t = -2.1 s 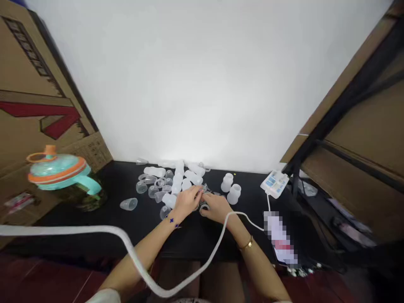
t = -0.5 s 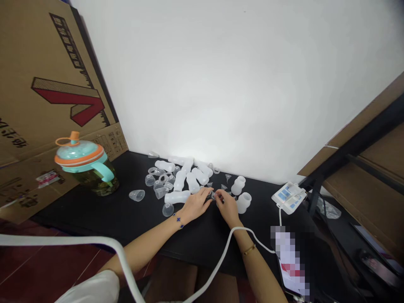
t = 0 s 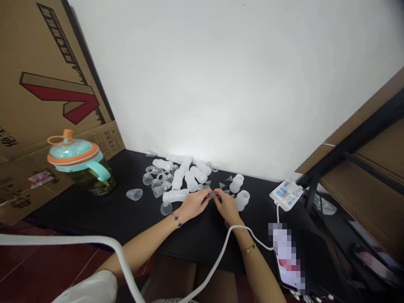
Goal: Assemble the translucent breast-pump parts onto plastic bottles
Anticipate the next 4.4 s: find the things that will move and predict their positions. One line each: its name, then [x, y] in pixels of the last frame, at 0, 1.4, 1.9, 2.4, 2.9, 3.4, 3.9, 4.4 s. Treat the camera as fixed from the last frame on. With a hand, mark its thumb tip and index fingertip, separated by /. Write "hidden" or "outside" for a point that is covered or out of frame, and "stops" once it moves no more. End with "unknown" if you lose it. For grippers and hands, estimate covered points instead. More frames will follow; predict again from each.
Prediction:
translucent screw collar ring: [208, 193] [206, 189] [206, 189] [207, 196] [206, 196] [205, 196] [213, 184] [212, 184]
clear silicone nipple: [212, 195] [214, 201] [215, 196] [219, 192] [217, 191] [217, 191] [221, 193] [221, 193]
left hand: [208, 198]/[213, 192] [204, 199]/[201, 188] [201, 199]/[199, 203] [207, 201]/[204, 204] [209, 200]/[213, 193] [208, 198]/[213, 197] [218, 188]/[218, 182] [209, 180]/[210, 185]
right hand: [215, 195]/[212, 193] [217, 202]/[215, 201] [218, 197]/[218, 197] [220, 191]/[222, 193] [218, 191]/[221, 193] [217, 191]/[221, 194] [221, 189]/[221, 188] [221, 189]/[223, 189]

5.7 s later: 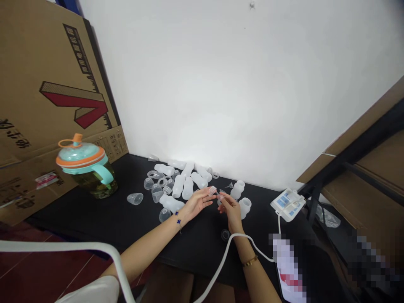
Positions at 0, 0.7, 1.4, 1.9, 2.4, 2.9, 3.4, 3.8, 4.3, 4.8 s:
translucent screw collar ring: [212, 191] [213, 192] [213, 193] [213, 193] [216, 196] stops
left hand: [209, 192]/[213, 188] [211, 190]/[214, 191] [211, 192]/[214, 190] [211, 191]/[214, 190] [214, 197]/[215, 192] [216, 198]/[217, 195] [214, 195]/[214, 198] [214, 194]/[213, 199] [216, 199]/[216, 196] [216, 199]/[214, 195]
right hand: [221, 196]/[220, 193] [222, 197]/[222, 196] [219, 199]/[220, 197] [216, 199]/[217, 199] [218, 199]/[219, 196] [219, 199]/[222, 199] [216, 199]/[219, 197] [212, 202]/[217, 196] [216, 199]/[219, 199] [215, 200]/[217, 196]

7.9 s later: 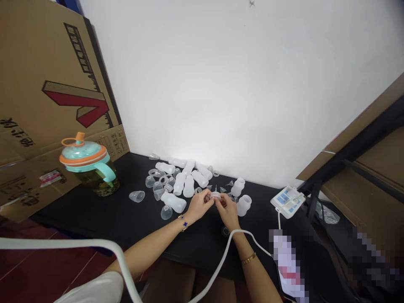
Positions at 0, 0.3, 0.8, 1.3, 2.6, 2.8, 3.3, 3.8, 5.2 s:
left hand: [214, 198]/[212, 200] [214, 198]/[211, 200] [214, 199]/[211, 201] [213, 199]/[211, 201] [214, 199]/[209, 204] [214, 199]/[208, 205] [214, 198]/[209, 206] [213, 198]/[206, 205] [213, 196]/[210, 205]

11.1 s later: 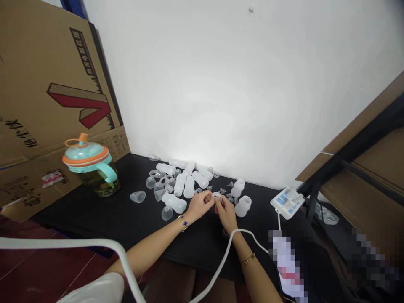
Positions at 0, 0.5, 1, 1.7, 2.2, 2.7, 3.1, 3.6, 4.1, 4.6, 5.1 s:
left hand: [215, 198]/[214, 201] [214, 198]/[209, 206] [213, 199]/[207, 205] stops

